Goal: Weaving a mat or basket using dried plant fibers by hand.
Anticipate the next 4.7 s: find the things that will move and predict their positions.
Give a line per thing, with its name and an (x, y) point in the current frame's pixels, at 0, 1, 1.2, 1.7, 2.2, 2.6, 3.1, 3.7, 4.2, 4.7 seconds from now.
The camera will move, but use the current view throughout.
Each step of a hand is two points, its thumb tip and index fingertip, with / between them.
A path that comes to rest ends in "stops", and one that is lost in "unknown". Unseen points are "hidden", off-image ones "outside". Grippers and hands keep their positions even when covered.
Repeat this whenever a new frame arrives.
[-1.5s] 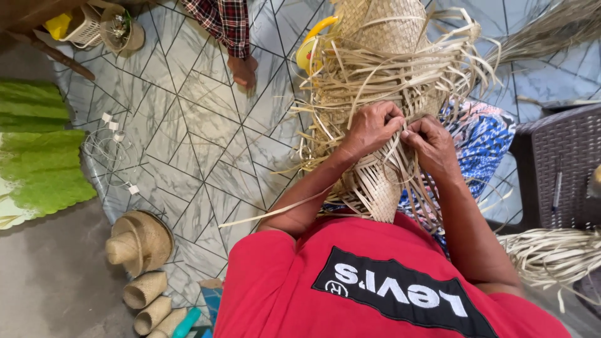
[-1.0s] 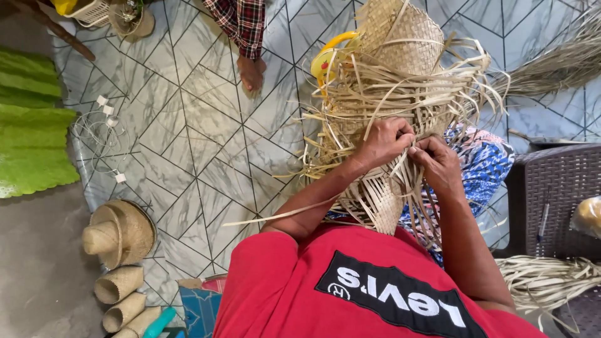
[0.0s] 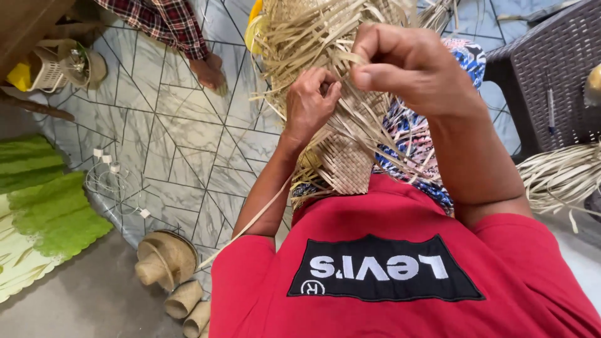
partly woven straw mat with loose fiber strips: (336, 68) (330, 56) (330, 55) (330, 56) (331, 56) (331, 56) (333, 68) stops
left hand: (336, 83)/(332, 86) (340, 77)/(344, 73) (340, 75)/(343, 74) (341, 77)/(343, 76) (341, 79)/(341, 72) (341, 79)/(342, 79) (337, 77)/(332, 84) (339, 80)/(339, 85) (344, 85)/(337, 84) (336, 84)/(335, 83)
right hand: (358, 75)/(358, 70) (342, 59)/(344, 50) (341, 59)/(345, 55) (342, 69)/(336, 55) (344, 68)/(340, 44) (342, 65)/(346, 59) (343, 101)/(350, 97) (343, 93)/(363, 101) (343, 58)/(342, 72) (347, 63)/(343, 59)

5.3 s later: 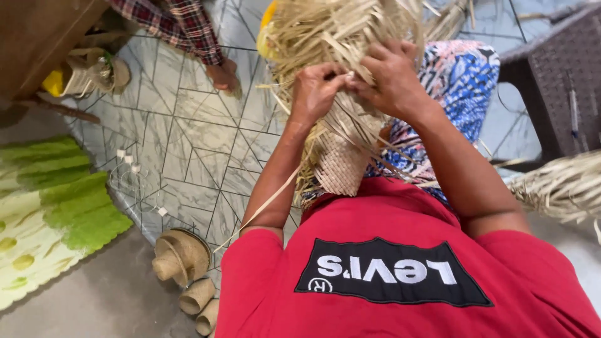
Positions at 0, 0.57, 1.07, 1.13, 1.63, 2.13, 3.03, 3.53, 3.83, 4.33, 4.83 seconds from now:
partly woven straw mat with loose fiber strips: (346, 61) (347, 60) (352, 60) (351, 59) (342, 64) (335, 68) (327, 66) (330, 66) (330, 68) (326, 69) (325, 68)
left hand: (347, 78)/(347, 75) (349, 70)/(347, 77) (351, 71)/(347, 80) (351, 72)/(348, 81) (342, 66)/(339, 58) (251, 5)/(264, 8) (316, 81)/(314, 81) (347, 71)/(341, 70) (347, 71)/(340, 72) (347, 82)/(338, 71) (274, 68)/(236, 25)
right hand: (349, 87)/(360, 77) (423, 71)/(426, 78) unknown

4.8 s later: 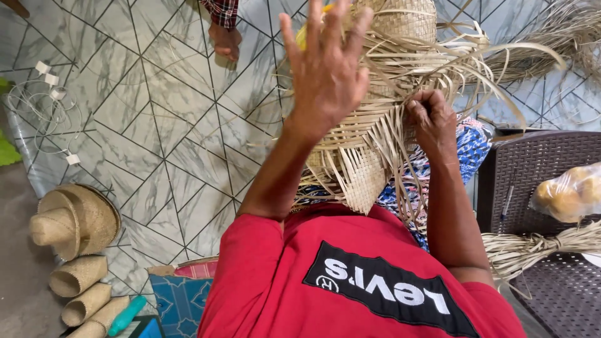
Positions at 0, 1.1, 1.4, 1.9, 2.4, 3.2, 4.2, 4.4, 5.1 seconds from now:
partly woven straw mat with loose fiber strips: (387, 86) (387, 83) (386, 83) (386, 88) (397, 94) (400, 99) (400, 99) (410, 99) (409, 96)
left hand: (358, 62)/(361, 4) (402, 102)/(398, 102) (409, 86)/(391, 92) (254, 51)/outside (397, 105)/(393, 102) (393, 106)/(388, 111) (394, 110)/(391, 109) (401, 109)/(401, 110) (406, 109)/(405, 109)
right hand: (412, 101)/(412, 104) (421, 98)/(419, 99) (419, 102)/(417, 105) (411, 102)/(412, 103) (411, 102)/(414, 102) (417, 104)/(412, 105) (480, 117)/(466, 114) (422, 117)/(421, 124) (420, 112)/(417, 124)

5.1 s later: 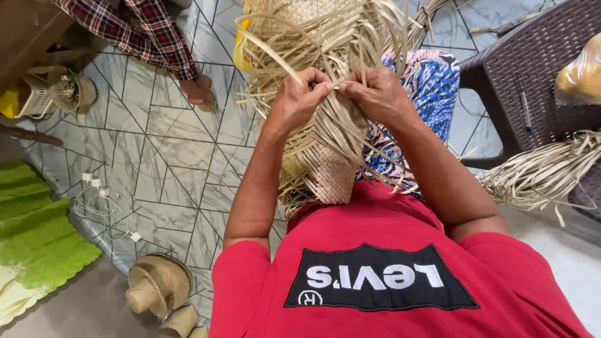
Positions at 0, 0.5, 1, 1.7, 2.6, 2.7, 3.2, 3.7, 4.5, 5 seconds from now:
partly woven straw mat with loose fiber strips: (325, 77) (327, 77) (325, 78) (323, 84) (329, 82) (324, 82) (323, 84) (324, 85) (324, 87) (308, 87)
left hand: (328, 91)/(330, 89) (322, 86)/(317, 92) (324, 95)/(329, 91) (327, 86)/(324, 92) (329, 91)/(324, 93) (326, 89)/(323, 92) (328, 89)/(323, 88) (328, 93)/(324, 83) (325, 93)/(323, 89) (302, 89)/(299, 92)
right hand: (342, 87)/(347, 99) (344, 90)/(342, 81) (320, 74)/(332, 75) (360, 107)/(353, 113) (352, 63)/(353, 82) (344, 78)/(348, 79) (323, 83)/(327, 90) (329, 85)/(330, 81) (342, 110)/(342, 100) (515, 72)/(498, 59)

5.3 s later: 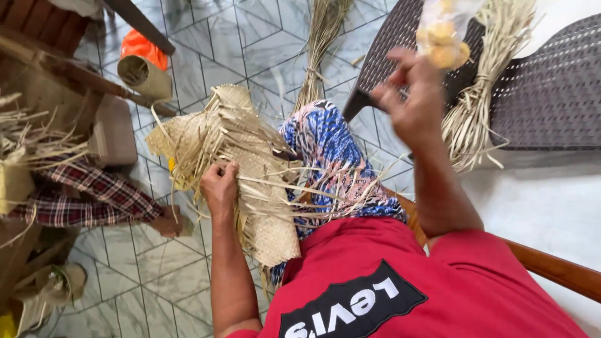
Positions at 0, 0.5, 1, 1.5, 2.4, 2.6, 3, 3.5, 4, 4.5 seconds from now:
partly woven straw mat with loose fiber strips: (239, 164) (234, 163) (239, 179) (237, 173) (241, 180) (239, 181) (246, 176) (237, 180) (233, 180) (242, 170)
left hand: (235, 165)/(232, 172) (227, 162)/(227, 169) (247, 184)/(246, 199) (250, 177)/(246, 187) (152, 175)/(161, 170) (144, 188)/(127, 183) (246, 180)/(243, 177) (236, 195)/(228, 185) (256, 186)/(245, 184) (265, 165)/(261, 172)
right hand: (372, 88)/(388, 61) (290, 269)/(281, 261) (318, 257)/(310, 253) (307, 270)/(291, 270) (264, 195)/(263, 193) (266, 190)/(264, 190) (257, 168)/(253, 164) (255, 169)/(249, 169) (256, 166)/(258, 162) (262, 163)/(260, 161)

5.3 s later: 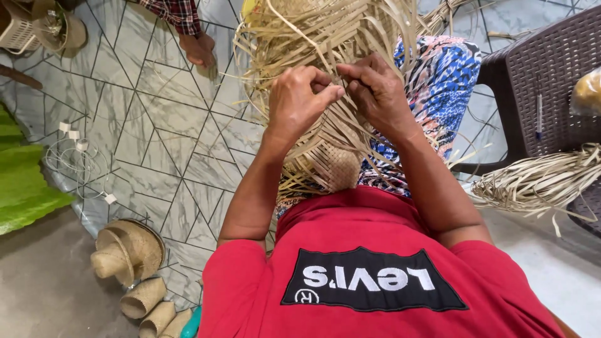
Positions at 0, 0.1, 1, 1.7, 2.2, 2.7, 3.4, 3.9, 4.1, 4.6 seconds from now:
left hand: (339, 91)/(326, 88) (327, 88)/(323, 91) (325, 91)/(329, 90) (324, 85)/(323, 85) (325, 87)/(329, 83) (331, 90)/(333, 87) (336, 82)/(330, 85) (330, 83)/(328, 86) (330, 83)/(334, 79) (338, 78)/(336, 79)
right hand: (349, 82)/(339, 70) (357, 82)/(344, 61) (332, 81)/(338, 76) (371, 111)/(371, 103) (347, 94)/(359, 111) (344, 105)/(350, 121) (338, 66)/(337, 79) (347, 66)/(350, 59) (340, 73)/(353, 70) (363, 76)/(365, 78)

